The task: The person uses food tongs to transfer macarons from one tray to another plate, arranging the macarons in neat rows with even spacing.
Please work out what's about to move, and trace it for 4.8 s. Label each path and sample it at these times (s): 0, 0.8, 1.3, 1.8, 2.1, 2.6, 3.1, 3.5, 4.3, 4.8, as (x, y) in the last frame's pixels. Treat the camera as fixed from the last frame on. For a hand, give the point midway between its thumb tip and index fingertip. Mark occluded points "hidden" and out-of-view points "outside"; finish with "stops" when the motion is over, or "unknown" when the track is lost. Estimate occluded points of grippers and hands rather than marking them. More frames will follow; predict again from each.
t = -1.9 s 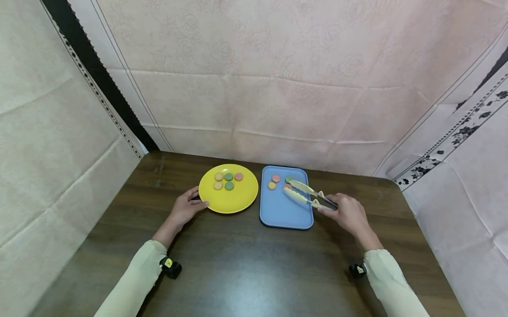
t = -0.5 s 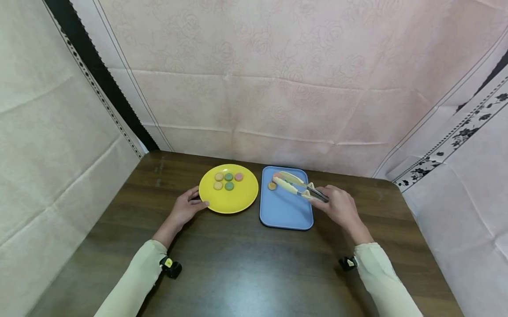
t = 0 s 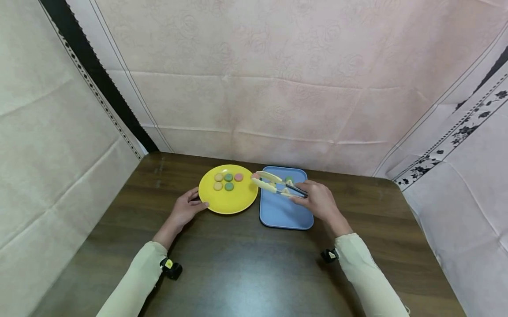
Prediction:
cream-tipped food tongs: (280, 186) (265, 189) (265, 190) (280, 183) (296, 187) (298, 193) (296, 194) (296, 194) (283, 185) (259, 187)
pink macaron: (256, 176) (241, 182) stops
yellow macaron: (272, 186) (272, 186) (272, 186) (272, 186) (272, 186) (272, 186) (272, 186) (273, 186) (258, 176) (234, 181)
right hand: (290, 193) (273, 195) (271, 194) (289, 188) (305, 192) (307, 200) (304, 200) (303, 200) (293, 192) (269, 192)

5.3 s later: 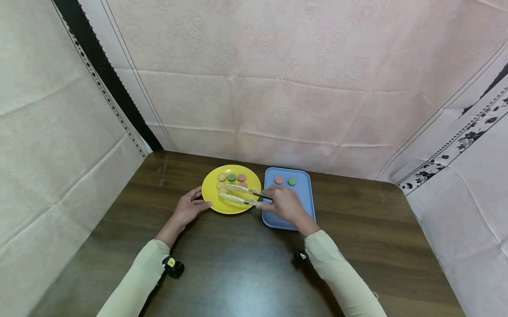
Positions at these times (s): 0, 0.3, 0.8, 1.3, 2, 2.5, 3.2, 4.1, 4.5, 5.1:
cream-tipped food tongs: (248, 196) (247, 199) (252, 197) (287, 182) (314, 185) (315, 189) (314, 190) (298, 183) (280, 187) (261, 195)
green macaron: (292, 181) (292, 181) (292, 181) (292, 181) (292, 181) (292, 181) (293, 180) (274, 173) (255, 178) (236, 188)
right hand: (257, 201) (255, 203) (261, 202) (296, 189) (322, 192) (323, 195) (323, 197) (307, 190) (289, 192) (270, 200)

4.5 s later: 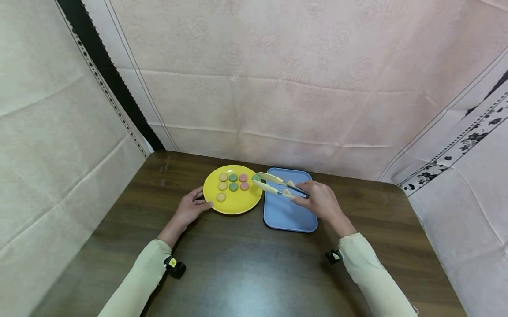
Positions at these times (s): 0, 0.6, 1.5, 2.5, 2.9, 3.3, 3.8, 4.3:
cream-tipped food tongs: (282, 188) (263, 196) (259, 199) (305, 188) (303, 190) (303, 189) (305, 187) (289, 190)
green macaron: (257, 178) (238, 189) (233, 197) stops
pink macaron: (280, 180) (280, 180) (280, 180) (280, 180) (280, 180) (280, 179) (281, 174) (264, 178)
right hand: (291, 193) (272, 201) (269, 204) (313, 194) (311, 196) (310, 196) (313, 194) (298, 197)

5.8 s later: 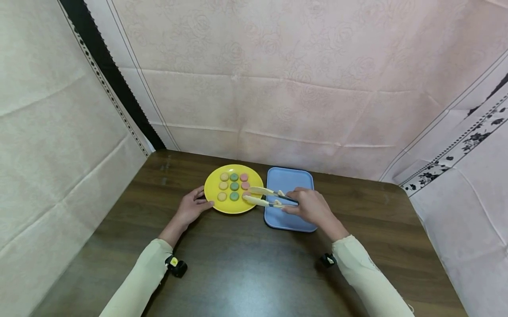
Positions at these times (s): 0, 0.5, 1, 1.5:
cream-tipped food tongs: (272, 198) (303, 189) (346, 193) (351, 201)
right hand: (282, 204) (311, 199) (351, 202) (355, 210)

